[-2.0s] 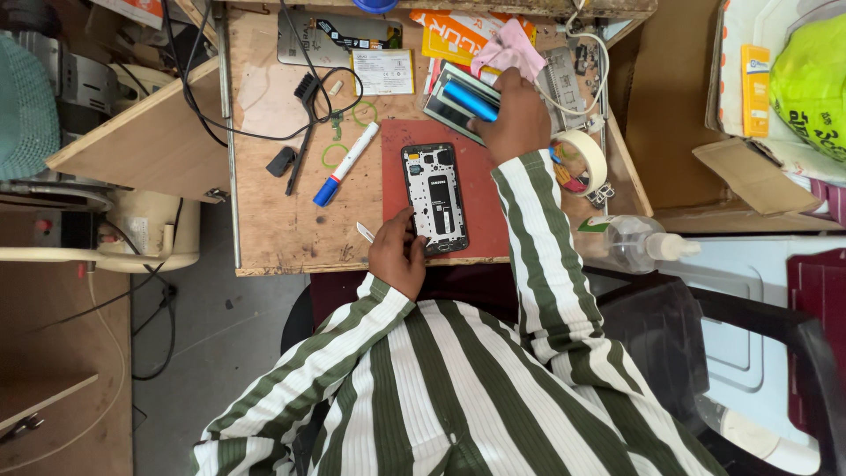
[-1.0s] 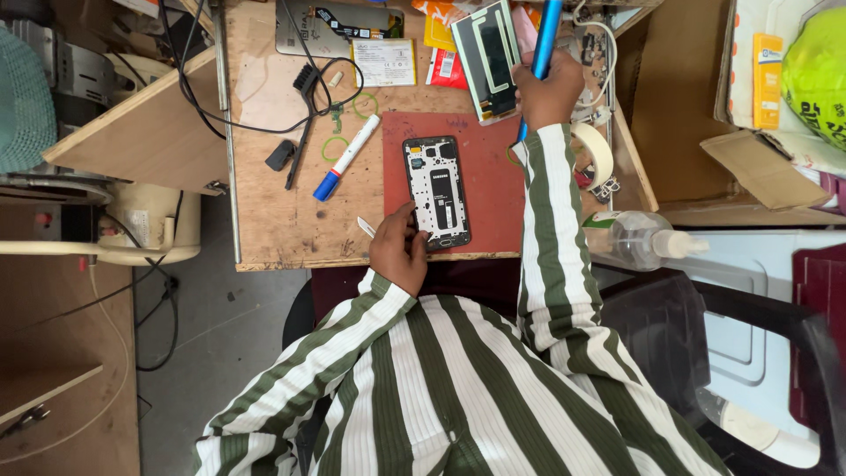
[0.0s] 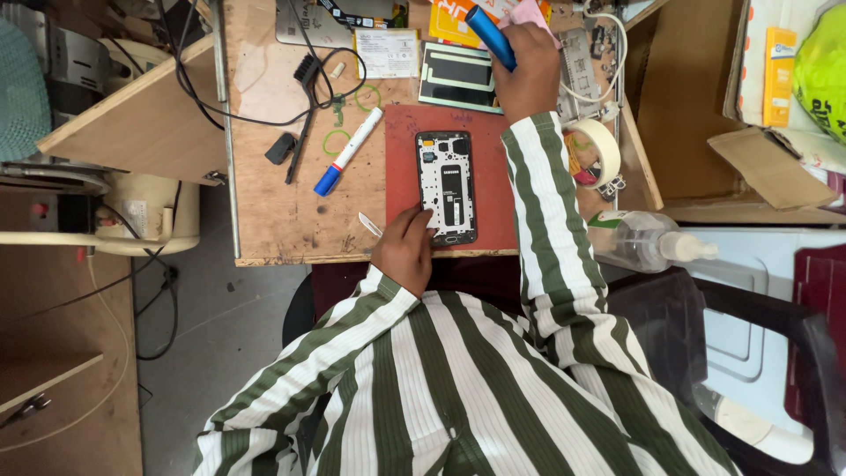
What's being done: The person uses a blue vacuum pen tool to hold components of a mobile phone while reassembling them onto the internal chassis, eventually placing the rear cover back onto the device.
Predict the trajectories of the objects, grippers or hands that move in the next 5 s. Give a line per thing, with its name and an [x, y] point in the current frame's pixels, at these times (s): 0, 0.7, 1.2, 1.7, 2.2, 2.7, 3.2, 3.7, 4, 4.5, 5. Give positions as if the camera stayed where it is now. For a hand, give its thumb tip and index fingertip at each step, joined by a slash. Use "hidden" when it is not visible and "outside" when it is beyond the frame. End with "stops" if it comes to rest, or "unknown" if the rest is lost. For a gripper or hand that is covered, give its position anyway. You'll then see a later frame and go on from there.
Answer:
opened smartphone body: [446, 186] [449, 192] [444, 186] [438, 201] [441, 207] [436, 210] [441, 258] [435, 283] [472, 239] [488, 177] [488, 177]
blue pen-shaped tool: [498, 46] [493, 146] [480, 169] [457, 187] [462, 192] [454, 200] [439, 235] [445, 259] [501, 193] [532, 170] [548, 182]
white marker with blue cap: [349, 151] [349, 151] [349, 151] [349, 151] [349, 151] [349, 151] [349, 151] [349, 151] [349, 151] [364, 143] [334, 133]
left hand: [428, 232]/[427, 212] [437, 236]/[440, 207] [436, 233]/[435, 207] [423, 193]/[409, 148] [430, 198]/[416, 190] [421, 196]/[412, 188] [413, 243]/[407, 238] [429, 268]/[417, 266] [420, 261]/[410, 234] [351, 172]/[340, 156] [344, 168]/[321, 151]
right hand: [493, 50]/[503, 37] [468, 163]/[477, 160] [454, 170]/[463, 162] [438, 195]/[465, 198] [438, 205]/[459, 203] [432, 210]/[442, 192] [428, 246]/[442, 231] [428, 271]/[453, 258] [476, 200]/[488, 206] [512, 144]/[510, 142] [530, 155]/[529, 155]

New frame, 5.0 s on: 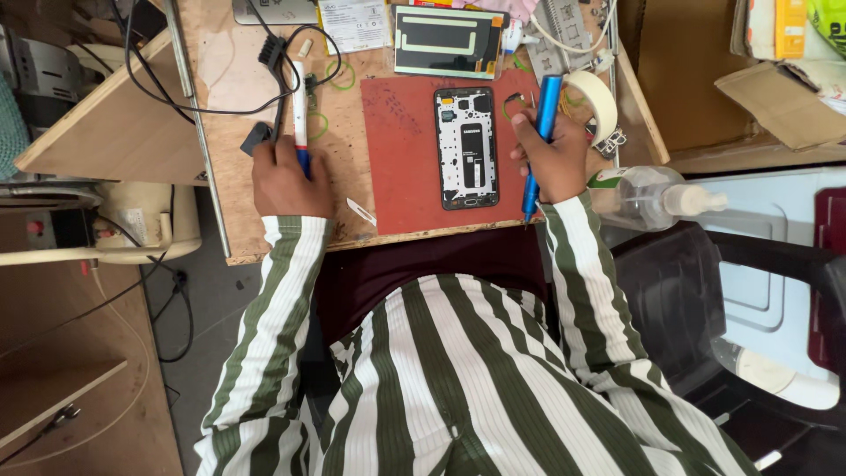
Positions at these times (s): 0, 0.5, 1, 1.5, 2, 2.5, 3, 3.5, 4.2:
opened smartphone body: [465, 148] [465, 148] [465, 148] [465, 148] [465, 148] [465, 148] [467, 152] [462, 154] [446, 155]
blue pen-shaped tool: [539, 145] [537, 158] [535, 160] [525, 165] [523, 163] [521, 161] [507, 118] [503, 112] [492, 111]
white marker with blue cap: [300, 119] [310, 145] [309, 150] [307, 161] stops
red work mat: [446, 152] [446, 152] [446, 152] [445, 155] [452, 159] [484, 156] stops
left hand: [320, 154]/[293, 139] [331, 177]/[309, 163] [341, 187]/[313, 165] [411, 212]/[388, 179] [488, 260]/[477, 188] [429, 230]/[428, 226] [442, 227]/[438, 196] [451, 220]/[434, 171] [425, 215]/[425, 178]
right hand: [517, 118]/[518, 118] [517, 129]/[517, 134] [515, 131]/[516, 137] [505, 135]/[507, 141] [505, 135]/[505, 141] [506, 140]/[506, 135] [497, 136]/[517, 101] [473, 152]/[490, 133] [464, 161]/[475, 138]

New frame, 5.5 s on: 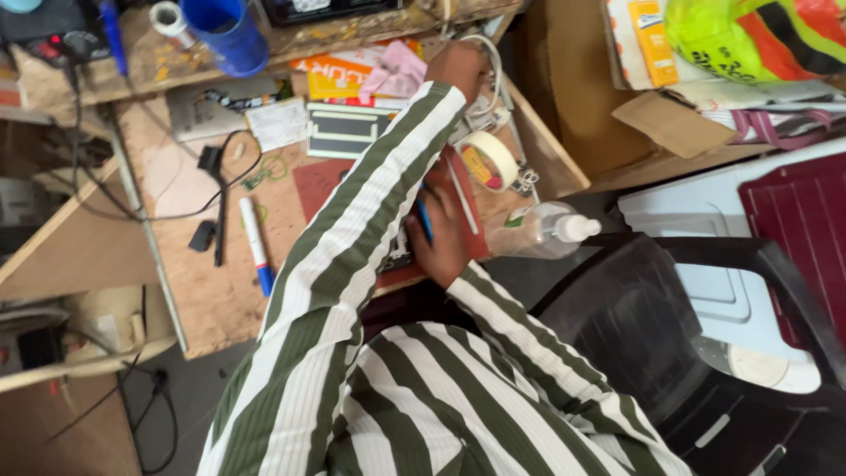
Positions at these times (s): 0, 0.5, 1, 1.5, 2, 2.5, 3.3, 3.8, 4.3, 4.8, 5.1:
blue pen-shaped tool: [424, 218] [424, 218] [424, 218] [419, 191] [471, 202] [532, 269] [511, 270] [506, 266] [503, 259] [498, 243] [467, 174]
tiny screw: hidden hidden hidden hidden hidden hidden [366, 262] [364, 259] [367, 250] [356, 250] [381, 222]
left hand: [480, 73]/[485, 69] [476, 83]/[479, 82] [482, 89]/[483, 86] [447, 47]/[446, 47] [397, 200]/[396, 199] [356, 254]/[353, 252] [357, 262]/[351, 252] [357, 258]/[351, 248] [358, 251]/[351, 238] [354, 244]/[353, 234] [352, 238]/[352, 230]
right hand: [410, 218]/[418, 188] [408, 223]/[415, 190] [410, 223]/[415, 190] [414, 223]/[426, 187] [476, 215]/[461, 193] [585, 293]/[584, 223] [551, 303]/[563, 225] [545, 298]/[557, 220] [516, 288]/[558, 203] [498, 271]/[547, 183] [437, 192]/[471, 154]

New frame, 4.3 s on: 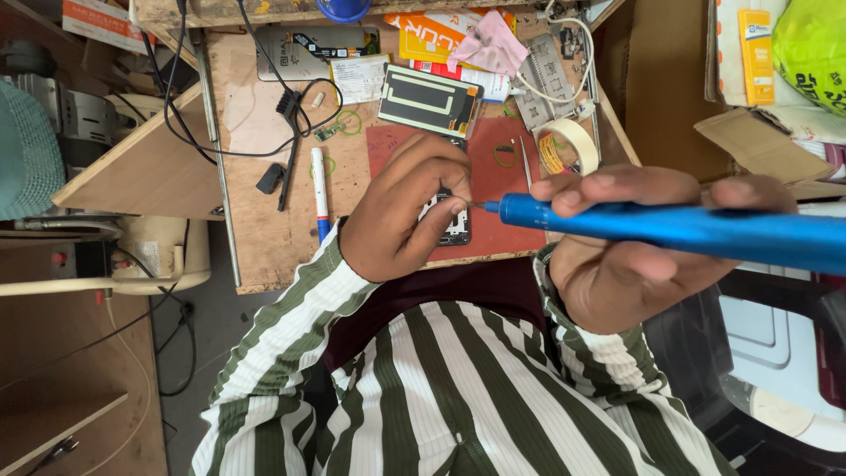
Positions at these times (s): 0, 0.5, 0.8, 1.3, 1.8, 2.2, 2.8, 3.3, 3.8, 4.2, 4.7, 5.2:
opened smartphone body: [452, 222] [452, 222] [452, 222] [436, 183] [438, 184] [437, 184] [435, 184] [435, 184] [434, 184] [433, 184] [432, 182] [441, 187]
blue pen-shaped tool: [674, 226] [668, 211] [615, 141] [512, 127] [510, 118] [508, 118] [502, 119] [500, 119] [498, 116] [499, 117] [492, 120] [501, 117]
tiny screw: [472, 205] [467, 201] [479, 181] hidden hidden hidden hidden hidden hidden hidden hidden hidden
left hand: [461, 204]/[459, 189] [453, 197]/[456, 186] [430, 195]/[434, 187] [471, 253]/[461, 207] [474, 254]/[461, 206] [475, 254]/[461, 207] [475, 255]/[461, 207] [477, 254]/[461, 207] [475, 255]/[462, 206] [476, 255]/[462, 207] [477, 254]/[464, 206] [468, 181]/[447, 139]
right hand: [661, 262]/[726, 182] [637, 243]/[712, 160] [551, 158]/[595, 124] [490, 142]/[497, 104] [490, 131]/[496, 97] [486, 131]/[493, 100] [480, 131]/[485, 113] [477, 130]/[484, 114] [472, 128]/[482, 116] [474, 127]/[482, 119] [466, 137]/[477, 126] [471, 133]/[480, 126]

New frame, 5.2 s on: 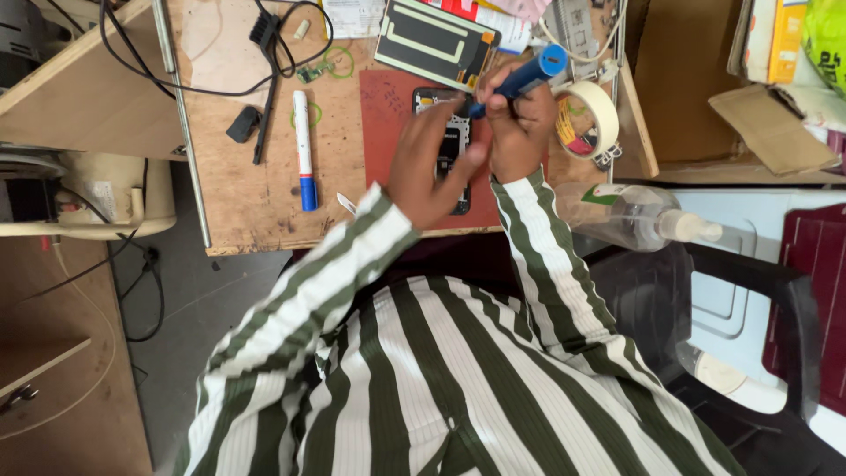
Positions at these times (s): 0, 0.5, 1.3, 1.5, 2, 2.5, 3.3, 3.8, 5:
opened smartphone body: [447, 148] [447, 148] [447, 148] [447, 148] [463, 171] [442, 159] [438, 157] hidden [436, 152]
blue pen-shaped tool: [522, 81] [531, 81] [546, 79] [552, 71] [537, 81] [535, 82] [527, 81] [532, 79] [452, 96]
left hand: [478, 153]/[459, 101] [543, 110]/[547, 60] [548, 110]/[558, 55] [552, 106]/[564, 52] [455, 131]/[448, 99] [442, 210]/[437, 184] [444, 209]/[439, 183] unknown
right hand: [487, 96]/[496, 88] [502, 102]/[499, 105] [510, 103]/[508, 95] [512, 97]/[509, 90] [511, 101]/[509, 81] [526, 93]/[509, 81] [519, 93]/[505, 81] [521, 90]/[511, 78] [457, 119]/[473, 115]

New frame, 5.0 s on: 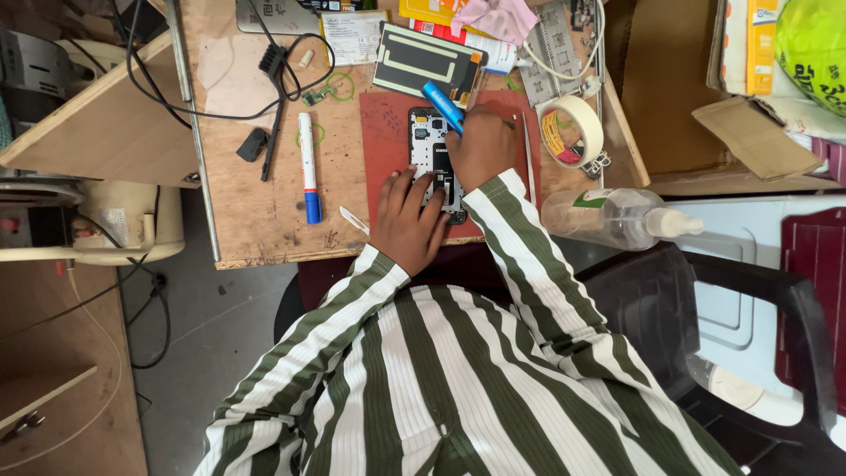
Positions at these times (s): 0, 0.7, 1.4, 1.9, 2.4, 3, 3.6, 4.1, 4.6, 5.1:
opened smartphone body: [434, 161] [433, 162] [440, 162] [425, 153] [384, 155] [388, 130] [425, 155] [456, 170] stops
blue pen-shaped tool: [449, 112] [444, 117] [485, 133] [499, 140] [508, 135] [512, 127] [470, 136] [493, 112] stops
left hand: [445, 217]/[439, 191] [443, 219]/[438, 193] [457, 204]/[407, 143] [415, 187]/[432, 143] [387, 191]/[378, 133] [379, 185]/[387, 129] [399, 201]/[417, 142] [429, 216]/[454, 166] stops
right hand: [454, 133]/[470, 130] [452, 138]/[468, 131] [473, 137]/[472, 140] [485, 133]/[482, 127] [493, 127]/[492, 121] [495, 124]/[494, 118] [451, 129]/[450, 129] [464, 144]/[464, 143] [463, 150]/[464, 147] [463, 151]/[463, 146]

